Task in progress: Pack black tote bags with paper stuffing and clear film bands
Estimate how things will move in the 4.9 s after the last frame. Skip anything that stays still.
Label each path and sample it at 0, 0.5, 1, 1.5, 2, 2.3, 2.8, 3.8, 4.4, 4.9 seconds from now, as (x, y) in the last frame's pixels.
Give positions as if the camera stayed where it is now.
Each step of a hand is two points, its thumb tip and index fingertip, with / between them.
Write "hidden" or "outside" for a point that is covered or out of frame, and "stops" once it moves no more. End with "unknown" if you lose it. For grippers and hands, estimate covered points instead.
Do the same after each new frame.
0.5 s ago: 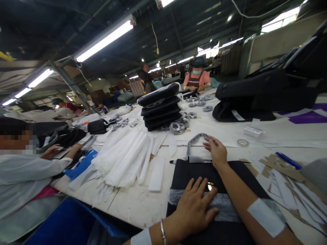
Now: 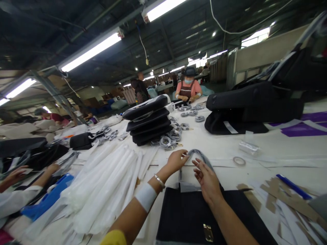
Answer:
black tote bag: (209, 228) (209, 228) (209, 228) (209, 228) (205, 226) (204, 224) (202, 204) (204, 221) stops
coiled film-wrapped strap: (166, 142) (166, 139) (173, 144) (187, 148) (189, 144) (194, 146) (201, 150) (189, 165) (195, 156) (198, 158)
left hand: (189, 158)/(189, 154) (173, 145)/(171, 143) (185, 148)/(183, 147) (189, 157)/(188, 146) (191, 159)/(193, 145) (194, 164)/(198, 150) (190, 168)/(198, 148) (184, 150)/(184, 154) (188, 159)/(190, 149) (194, 162)/(193, 151)
right hand: (199, 162)/(197, 159) (195, 161)/(193, 159) (196, 162)/(193, 160) (200, 162)/(197, 160) (202, 156)/(197, 152) (202, 158)/(200, 155) (204, 158)/(201, 153) (192, 161)/(189, 163) (197, 158)/(190, 160) (196, 158)/(191, 156)

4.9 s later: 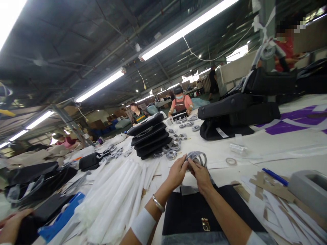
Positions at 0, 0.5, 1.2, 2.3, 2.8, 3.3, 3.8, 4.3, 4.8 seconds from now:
black tote bag: (207, 223) (203, 218) outside outside outside (181, 241) (177, 218) (182, 216) (184, 224)
coiled film-wrapped strap: (192, 161) (191, 160) (184, 163) (187, 163) (186, 164) (188, 164) (193, 166) (198, 167) (196, 170)
brown and white cardboard strip: hidden hidden hidden (218, 168) (197, 170) (184, 164) (187, 163) (190, 164) (190, 168)
left hand: (187, 163)/(187, 155) (188, 162)/(191, 158) (184, 165)/(185, 162) (184, 165)/(187, 163) (183, 166)/(187, 163) (186, 166)/(189, 162) (190, 169)/(193, 165) (194, 171)/(196, 165) (193, 173)/(197, 170)
right hand: (188, 159)/(186, 160) (188, 160)/(186, 159) (184, 162)/(186, 165) (219, 173)/(220, 173) (199, 174)/(201, 173) (184, 169)/(186, 168) (193, 167)/(189, 165) (195, 168)/(195, 167) (194, 169)/(193, 169)

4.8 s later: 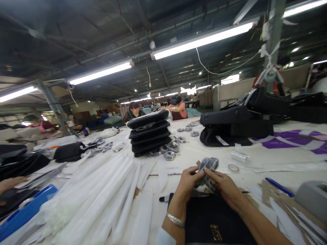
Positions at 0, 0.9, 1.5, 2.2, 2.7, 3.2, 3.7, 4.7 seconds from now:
black tote bag: (215, 223) (221, 244) (219, 238) (220, 237) (221, 242) outside outside outside
coiled film-wrapped strap: (206, 169) (202, 166) (208, 165) (211, 164) (213, 164) (208, 163) (203, 163) (205, 164)
brown and white cardboard strip: (199, 167) (196, 170) (200, 168) (205, 169) (206, 167) (198, 168) (195, 167) (195, 168)
left hand: (206, 171)/(206, 169) (203, 168)/(201, 167) (202, 168)/(203, 165) (203, 169)/(207, 166) (205, 170)/(208, 164) (203, 168)/(201, 166) (202, 167)/(198, 164) (202, 168)/(198, 165)
right hand: (204, 168)/(200, 168) (203, 171)/(201, 167) (203, 169)/(204, 171) (207, 167)/(206, 168) (208, 167)/(207, 167) (205, 166)/(201, 167) outside outside

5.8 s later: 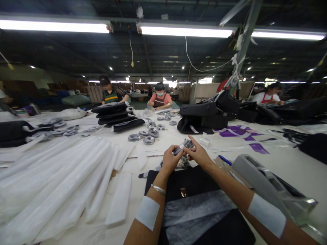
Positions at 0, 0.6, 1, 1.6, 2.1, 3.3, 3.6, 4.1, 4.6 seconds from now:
coiled film-wrapped strap: (185, 146) (186, 147) (183, 151) (181, 147) (168, 151) (191, 147) stops
white wrapping strip with brown end: hidden hidden hidden hidden hidden (125, 164) (160, 154) (176, 159) (179, 157)
left hand: (183, 151)/(181, 150) (182, 149)/(181, 150) (182, 149)/(181, 151) (174, 149)/(173, 140) (159, 143)/(159, 137) (134, 149)/(132, 148) (157, 140)/(154, 136) (156, 129)/(157, 128) (169, 166)/(169, 163)
right hand: (183, 148)/(190, 136) (190, 150)/(185, 142) (183, 146)/(178, 147) (186, 141)/(183, 137) (166, 150)/(166, 145) (166, 148)/(164, 145) (161, 153)/(160, 143) (172, 144)/(166, 146) (184, 137)/(181, 139)

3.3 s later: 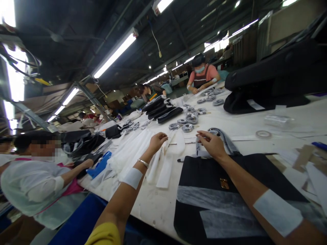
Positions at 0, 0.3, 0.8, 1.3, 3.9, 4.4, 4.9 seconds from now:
white wrapping strip with brown end: (162, 150) (188, 142) (206, 148) (214, 145) (209, 154) stops
left hand: (168, 138)/(167, 137) (184, 129)/(182, 125) (182, 118)/(185, 116) (206, 154)/(206, 151) unknown
right hand: (198, 136)/(197, 132) (191, 141)/(191, 132) (200, 132)/(197, 133) (219, 122)/(216, 124) (213, 130)/(212, 124) (215, 130)/(214, 124) (214, 154)/(215, 154)

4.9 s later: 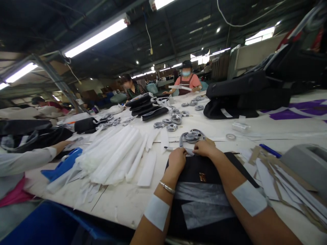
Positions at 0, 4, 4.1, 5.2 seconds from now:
left hand: (186, 153)/(186, 153) (189, 157)/(190, 152) (188, 159)/(190, 154) (181, 150)/(181, 148)
right hand: (194, 152)/(195, 152) (189, 150)/(195, 154) (192, 158)/(194, 160) (196, 156)/(196, 153)

